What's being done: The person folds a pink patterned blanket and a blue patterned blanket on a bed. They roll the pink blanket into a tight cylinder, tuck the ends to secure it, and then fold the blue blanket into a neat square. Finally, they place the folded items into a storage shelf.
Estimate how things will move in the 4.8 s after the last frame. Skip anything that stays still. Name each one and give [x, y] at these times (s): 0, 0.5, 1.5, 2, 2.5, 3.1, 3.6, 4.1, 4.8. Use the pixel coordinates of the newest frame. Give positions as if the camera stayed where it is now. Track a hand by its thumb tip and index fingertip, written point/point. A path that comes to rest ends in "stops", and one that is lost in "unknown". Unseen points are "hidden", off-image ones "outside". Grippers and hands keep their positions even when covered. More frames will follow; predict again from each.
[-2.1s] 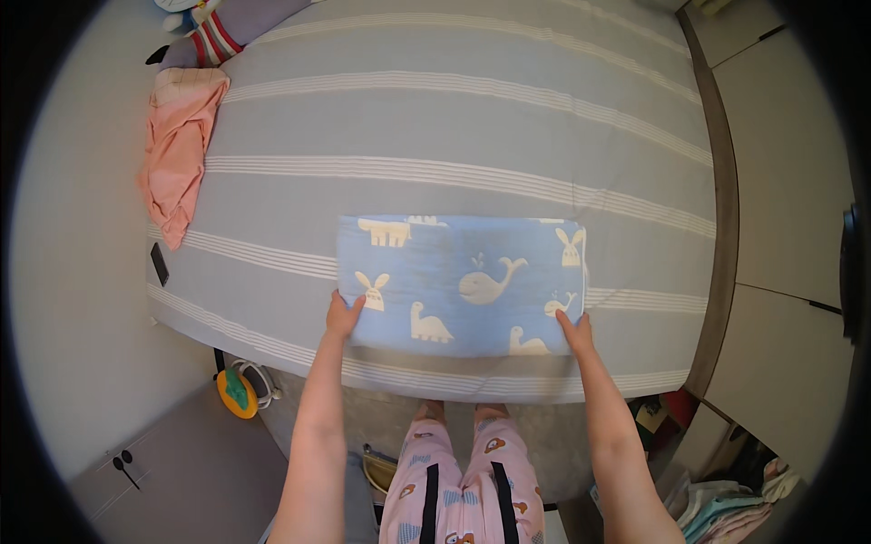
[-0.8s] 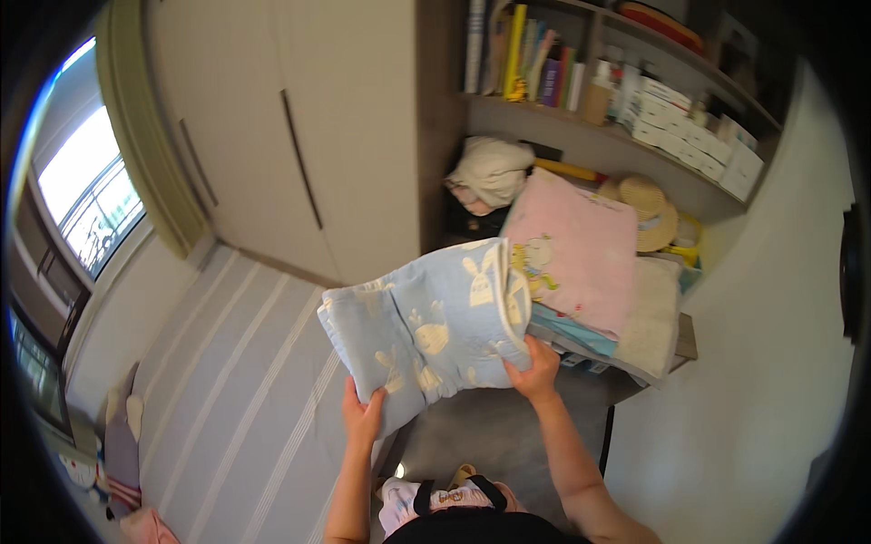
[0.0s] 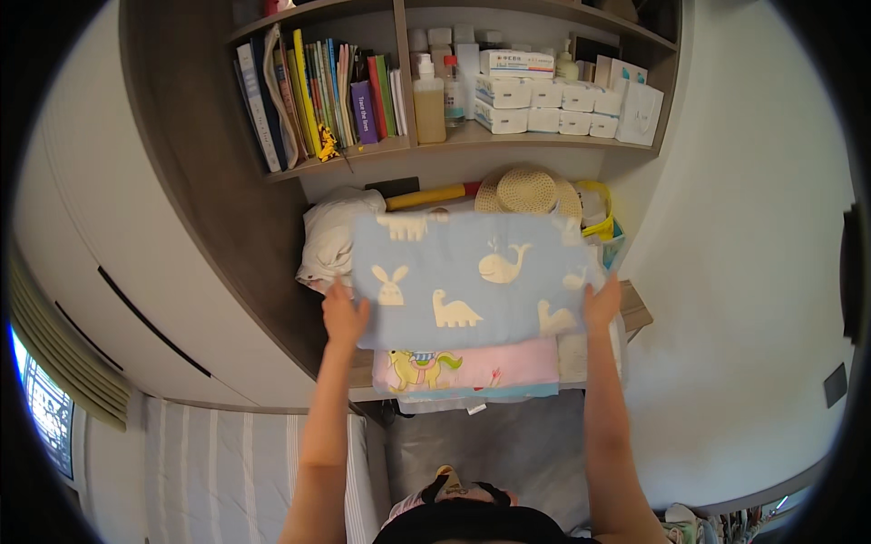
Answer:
blue animal-patterned blanket: [472, 279] [458, 288] [438, 289] stops
grey striped bed sheet: [245, 476] [245, 476] [245, 476] [245, 476] [244, 482] [222, 455] [213, 453] [205, 451] [205, 462]
left hand: [368, 299]/[348, 280] [436, 316]/[426, 292] [366, 525]/[365, 520] [341, 534]/[341, 529] [344, 509]/[345, 505] [346, 484]/[340, 478] [344, 453]/[341, 458] [336, 458]/[335, 466] [341, 464]/[340, 468]
right hand: [585, 284]/[606, 272] [482, 306]/[498, 286] [382, 479]/[375, 476] [362, 460]/[364, 461] [373, 428]/[374, 434] [353, 435]/[361, 439] [339, 437]/[345, 440] [329, 419]/[336, 427] [319, 419]/[319, 415]

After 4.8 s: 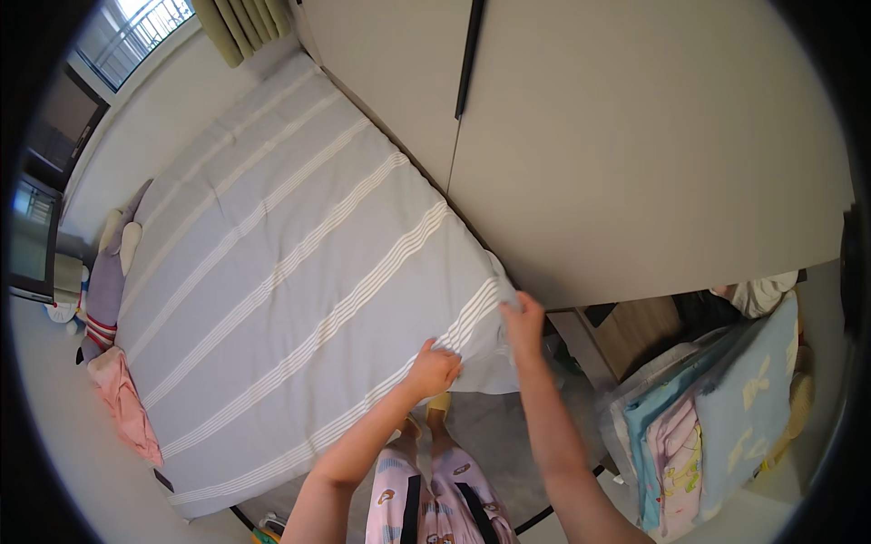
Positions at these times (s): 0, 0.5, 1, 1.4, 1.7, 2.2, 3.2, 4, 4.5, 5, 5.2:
grey striped bed sheet: [293, 283] [293, 288] [297, 290] [293, 296] [284, 303] [278, 324] [264, 360] [238, 372] [226, 384] [218, 395] [212, 407]
left hand: [457, 369]/[450, 370] [474, 330]/[460, 318] [466, 298]/[479, 294] [414, 380]/[417, 357] [412, 400]/[408, 387] [383, 389]/[397, 387] [357, 484]/[355, 485] [307, 483]/[309, 470] [299, 505]/[300, 500] [250, 505]/[252, 498] [234, 508]/[234, 504]
right hand: [504, 306]/[505, 299] [474, 366]/[479, 340] [485, 374]/[496, 354] [434, 382]/[436, 384] [409, 387]/[402, 384] [408, 418]/[418, 404] [401, 440]/[403, 432] [354, 460]/[349, 452] [307, 473]/[314, 467] [300, 460]/[303, 454] [266, 466]/[276, 459]

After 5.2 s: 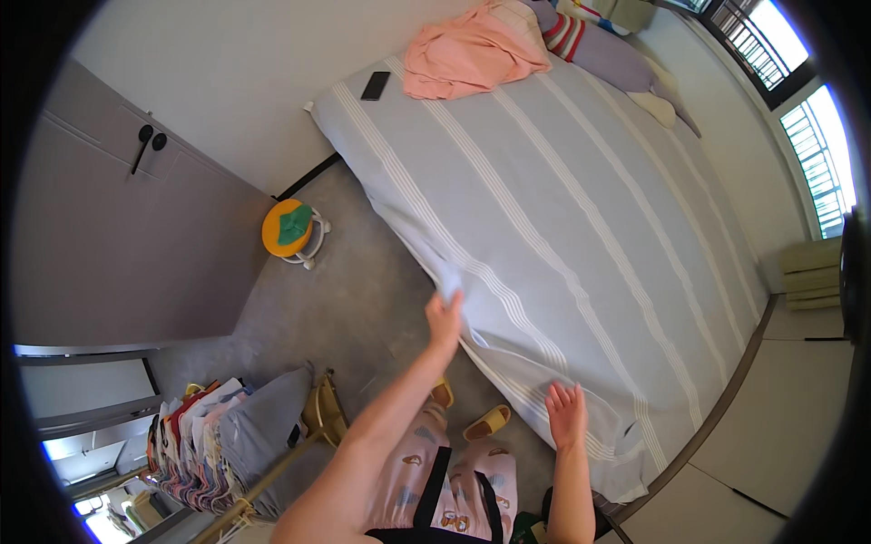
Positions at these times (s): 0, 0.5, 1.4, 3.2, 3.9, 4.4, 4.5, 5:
grey striped bed sheet: [565, 252] [558, 226] [538, 176] [587, 168] [587, 168] [587, 184] [578, 173] [594, 191]
pink cloth with checked border: [471, 52] [471, 52] [471, 52] [513, 89] [391, 107] [374, 91] stops
left hand: [461, 292]/[461, 287] [485, 326]/[486, 315] [403, 190]/[398, 184] [417, 157]/[421, 161] [335, 91]/[328, 93] [385, 121]/[382, 104] [393, 132]/[392, 117] [433, 151]/[438, 136]
right hand: [574, 388]/[564, 383] [447, 265]/[466, 250] [466, 199]/[472, 199] [528, 114]/[538, 130] [424, 119]/[433, 114] [534, 172]/[545, 182] [522, 159]/[526, 166] [525, 149]/[527, 156]

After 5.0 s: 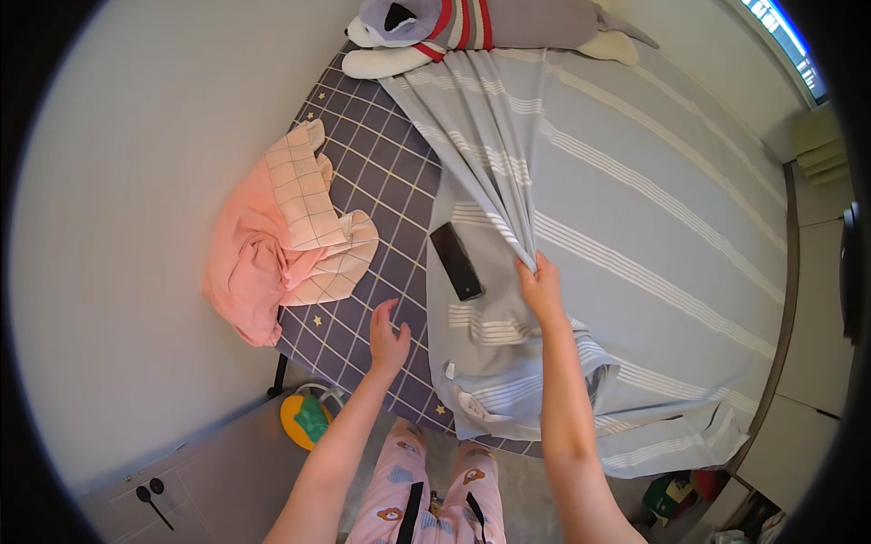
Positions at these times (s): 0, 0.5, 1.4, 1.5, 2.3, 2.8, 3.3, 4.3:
grey striped bed sheet: [612, 238] [651, 272] [634, 237] stops
grey plush dog with striped sweater: [497, 23] [497, 23] [546, 157] [540, 182] [517, 207] [517, 207] [517, 207] [543, 282]
blue Doraemon plush: [451, 11] [451, 11] [451, 11] [451, 11] [467, 19] [463, 37] [382, 111] [344, 303]
left hand: [402, 326]/[395, 304] [460, 344]/[455, 321] [463, 224]/[462, 193] [451, 258]/[448, 226] [399, 17]/[362, 7] [383, 47]/[371, 42] [283, 184]/[280, 176] [298, 470]/[273, 455]
right hand: [518, 263]/[523, 266] [610, 434]/[610, 428] [550, 307]/[571, 283] [523, 245]/[553, 223] [445, 166]/[486, 151] [443, 164]/[485, 149] [366, 263]/[385, 217] [519, 448]/[515, 430]

